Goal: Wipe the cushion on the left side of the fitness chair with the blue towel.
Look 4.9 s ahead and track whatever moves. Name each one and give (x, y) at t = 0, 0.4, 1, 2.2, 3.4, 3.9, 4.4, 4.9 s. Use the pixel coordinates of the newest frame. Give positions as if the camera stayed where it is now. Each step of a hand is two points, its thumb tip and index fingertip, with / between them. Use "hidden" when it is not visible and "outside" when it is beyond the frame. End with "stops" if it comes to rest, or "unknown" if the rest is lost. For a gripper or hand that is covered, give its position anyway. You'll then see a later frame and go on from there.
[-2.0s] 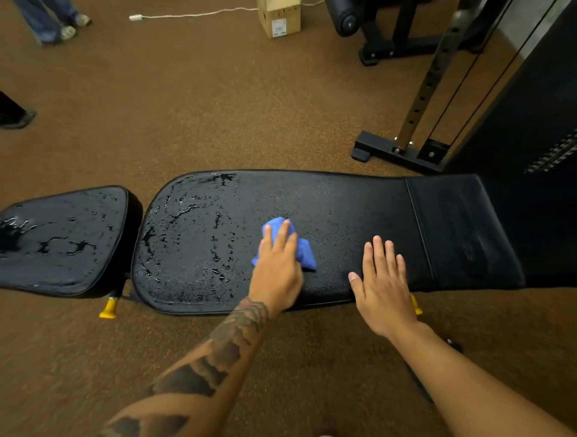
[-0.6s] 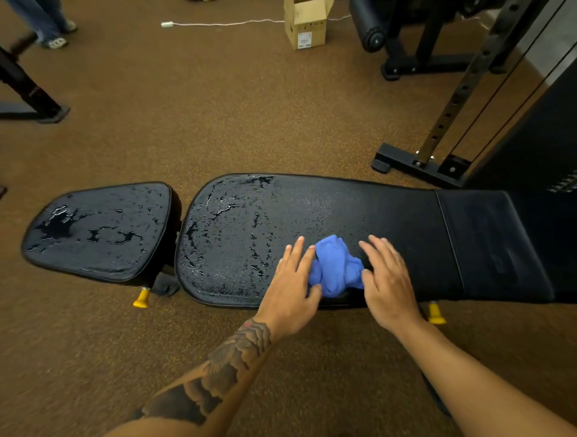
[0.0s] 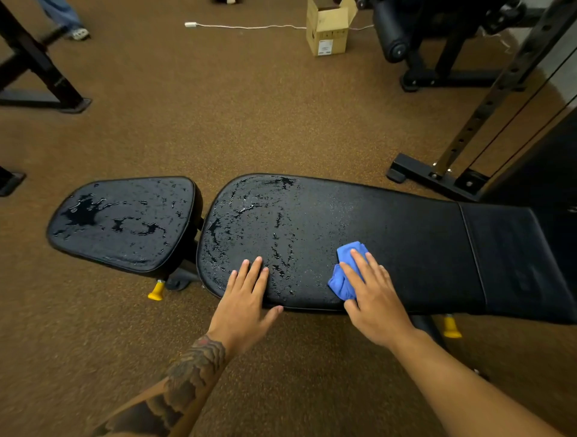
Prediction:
blue towel: (352, 270) (338, 260) (329, 248) (329, 195) (307, 209) (322, 231) (329, 256) (335, 271)
left hand: (282, 306)/(265, 269) (274, 304)/(256, 270) stops
right hand: (351, 298)/(345, 264) (327, 282)/(323, 255) (321, 267)/(321, 242) (326, 207)/(322, 191) (306, 227)/(298, 214) (323, 250)/(313, 233) (328, 274)/(319, 255) (334, 291)/(324, 268)

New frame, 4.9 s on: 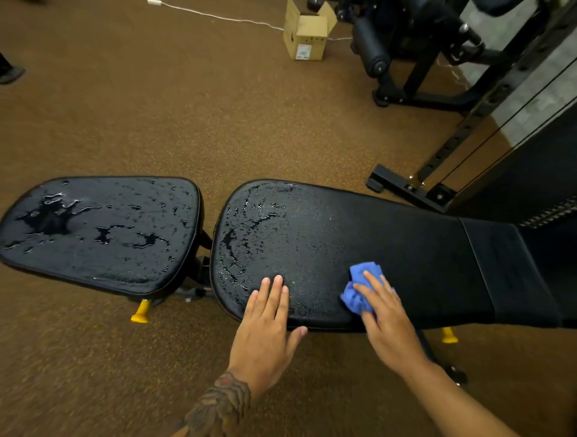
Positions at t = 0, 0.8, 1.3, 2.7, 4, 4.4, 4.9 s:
blue towel: (365, 287) (312, 284) (321, 278) (286, 287) (267, 191) (309, 200) (293, 286)
left hand: (303, 327)/(282, 290) (305, 326)/(282, 291) (303, 328)/(282, 290) (303, 317)/(297, 292) (266, 201)/(262, 189) (309, 211)/(307, 198) (299, 306)/(302, 281)
right hand: (366, 308)/(353, 284) (321, 308)/(301, 286) (324, 301)/(309, 278) (332, 320)/(347, 276) stops

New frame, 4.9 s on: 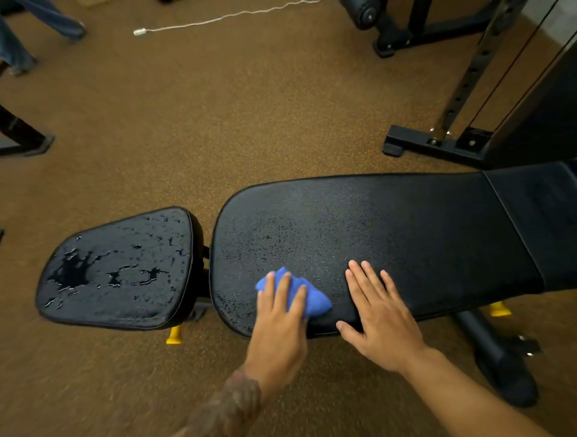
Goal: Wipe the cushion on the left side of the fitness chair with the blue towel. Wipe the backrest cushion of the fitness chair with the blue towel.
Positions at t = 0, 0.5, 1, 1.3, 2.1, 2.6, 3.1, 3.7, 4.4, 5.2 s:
blue towel: (292, 294) (259, 299) (228, 296) (305, 281) (254, 229) (313, 258) (248, 290) (262, 293) (200, 283) (129, 281)
left hand: (301, 314)/(301, 287) (272, 318)/(269, 294) (235, 313)/(229, 293) (309, 299)/(312, 276) (261, 242)/(257, 225) (317, 275)/(319, 251) (262, 305)/(256, 285) (269, 322)/(254, 272) (203, 310)/(205, 266) (123, 310)/(118, 270)
right hand: (338, 323)/(349, 272) (338, 322)/(349, 271) (337, 320)/(349, 270) (339, 324)/(349, 272) (337, 320)/(350, 269) (338, 322)/(350, 270) (338, 321)/(349, 270) (305, 322)/(299, 270) (211, 301)/(214, 266) (144, 305)/(147, 275)

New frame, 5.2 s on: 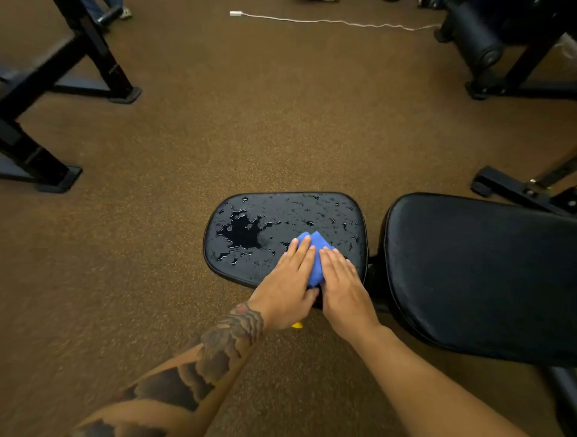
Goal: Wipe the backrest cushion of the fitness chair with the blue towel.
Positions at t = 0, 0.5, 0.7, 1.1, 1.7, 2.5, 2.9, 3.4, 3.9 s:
blue towel: (315, 257) (310, 260) (310, 260) (311, 264) (305, 268) (342, 248) (298, 251) (290, 202) (327, 200)
left hand: (314, 284)/(311, 243) (295, 283)/(258, 246) (296, 289)/(263, 257) stops
right hand: (326, 284)/(324, 254) (329, 282)/(323, 247) (326, 283)/(322, 248) (309, 289)/(310, 263) (305, 293)/(303, 262) (344, 268)/(341, 248) (304, 273)/(292, 250) (294, 218)/(288, 202) (325, 218)/(325, 202)

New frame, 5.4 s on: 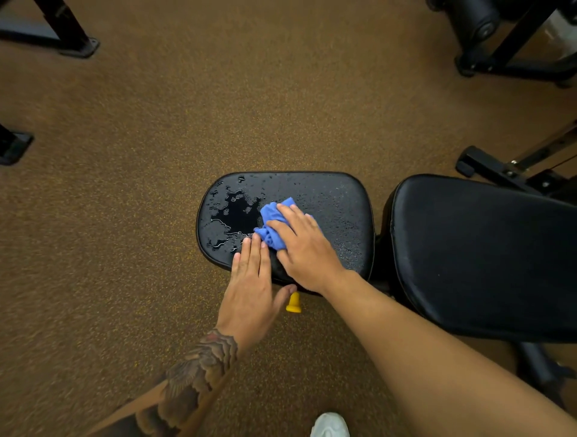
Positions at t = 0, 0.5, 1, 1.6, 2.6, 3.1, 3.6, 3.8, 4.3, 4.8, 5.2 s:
blue towel: (278, 224) (292, 228) (286, 222) (299, 234) (229, 205) (239, 180) (286, 194) (222, 211) (239, 208) (279, 220) (267, 258)
left hand: (295, 284)/(262, 241) (288, 274)/(261, 235) (300, 240)/(300, 205) (309, 250)/(313, 220) (245, 218)/(236, 198) (253, 189)/(244, 171) (295, 207)/(292, 185) (237, 223)/(228, 204) (256, 219)/(247, 200) (295, 233)/(288, 215) (291, 273)/(279, 251)
right hand: (280, 245)/(273, 224) (330, 274)/(351, 239) (332, 276)/(353, 239) (330, 276)/(352, 239) (331, 275)/(352, 238) (329, 276)/(352, 239) (329, 276)/(351, 241) (329, 276)/(351, 240) (330, 277)/(352, 239) (335, 272)/(351, 239) (335, 273)/(352, 239)

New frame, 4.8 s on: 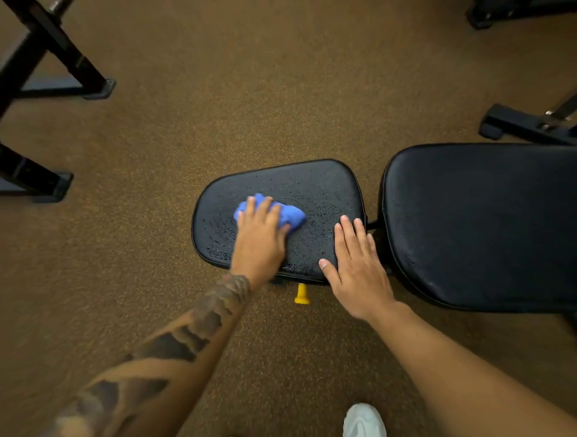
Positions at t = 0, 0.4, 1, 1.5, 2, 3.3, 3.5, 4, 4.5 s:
blue towel: (269, 214) (258, 252) (266, 232) (234, 183) (294, 241) (330, 233) (408, 234) outside outside
left hand: (283, 225)/(276, 208) (280, 264)/(270, 244) (286, 244)/(278, 224) (245, 193)/(238, 180) (312, 256)/(308, 234) (330, 269)/(327, 206) (412, 283)/(409, 194) outside outside
right hand: (323, 258)/(339, 223) (323, 259)/(340, 223) (324, 259)/(341, 225) (324, 258)/(341, 226) (324, 260)/(340, 225) (353, 250)/(338, 227) (430, 265)/(419, 234) outside outside

